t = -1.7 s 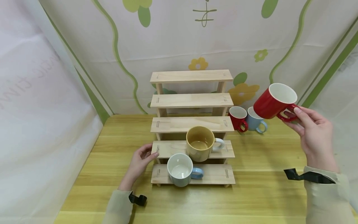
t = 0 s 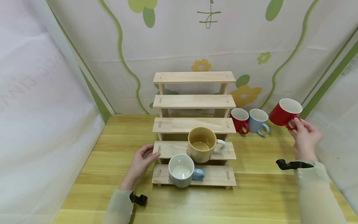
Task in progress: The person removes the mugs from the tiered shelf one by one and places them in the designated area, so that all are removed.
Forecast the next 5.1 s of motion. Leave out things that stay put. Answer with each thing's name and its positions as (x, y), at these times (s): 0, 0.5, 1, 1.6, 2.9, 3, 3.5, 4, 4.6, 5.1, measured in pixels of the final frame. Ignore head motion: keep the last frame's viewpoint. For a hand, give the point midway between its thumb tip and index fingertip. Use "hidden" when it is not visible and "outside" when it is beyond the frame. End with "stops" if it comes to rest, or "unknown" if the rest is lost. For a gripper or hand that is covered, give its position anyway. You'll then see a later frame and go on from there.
red mug: (286, 112) (280, 119) (278, 119) stops
right hand: (299, 118) (291, 124) (288, 125) (285, 126) (297, 118) (294, 116) (277, 115) (259, 122) (235, 136) (225, 144)

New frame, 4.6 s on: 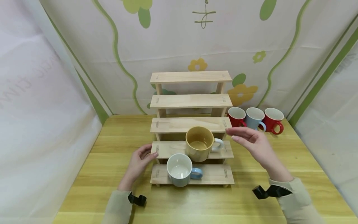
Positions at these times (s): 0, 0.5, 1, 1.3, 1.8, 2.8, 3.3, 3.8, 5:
yellow mug with white handle: (199, 144) (199, 144) (199, 144) (199, 144) (199, 144) (201, 143) (203, 143) (203, 143) (212, 147)
right hand: (232, 134) (223, 143) (220, 145) (218, 147) (217, 144) (219, 145) (220, 146) (220, 146) (231, 148)

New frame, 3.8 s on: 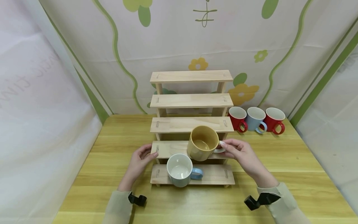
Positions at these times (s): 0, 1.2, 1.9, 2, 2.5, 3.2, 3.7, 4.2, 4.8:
yellow mug with white handle: (203, 143) (213, 147) (237, 136) (242, 133) (259, 119) (270, 115) (259, 123) (246, 134) (242, 139)
right hand: (220, 146) (232, 148) (260, 142) (266, 139) (284, 129) (295, 123) (280, 132) (263, 142) (256, 146)

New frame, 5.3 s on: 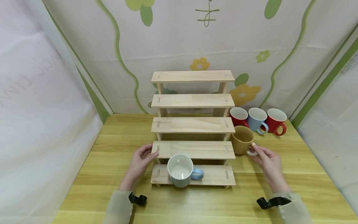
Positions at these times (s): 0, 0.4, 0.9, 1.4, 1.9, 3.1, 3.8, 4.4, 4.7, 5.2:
right hand: (255, 147) (255, 147) (254, 148) (256, 148) (263, 136) (234, 134) (210, 156) (202, 170) (198, 173) (196, 175)

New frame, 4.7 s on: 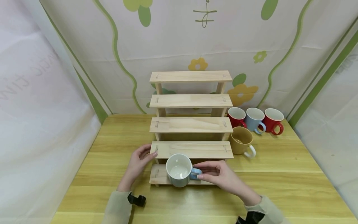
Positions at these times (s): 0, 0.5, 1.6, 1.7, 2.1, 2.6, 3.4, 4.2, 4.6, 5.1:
large light blue mug: (179, 170) (179, 171) (179, 170) (179, 170) (180, 171) (181, 172) (213, 153) (265, 125) (276, 118) (275, 119)
right hand: (197, 173) (195, 174) (195, 174) (195, 174) (196, 175) (199, 175) (234, 157) (288, 137) (298, 131) (294, 130)

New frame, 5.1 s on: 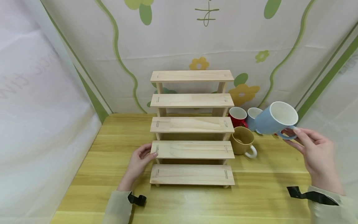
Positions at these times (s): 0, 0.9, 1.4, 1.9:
large light blue mug: (276, 119) (269, 131) (263, 137) hidden
right hand: (296, 131) (282, 140) (275, 145) unknown

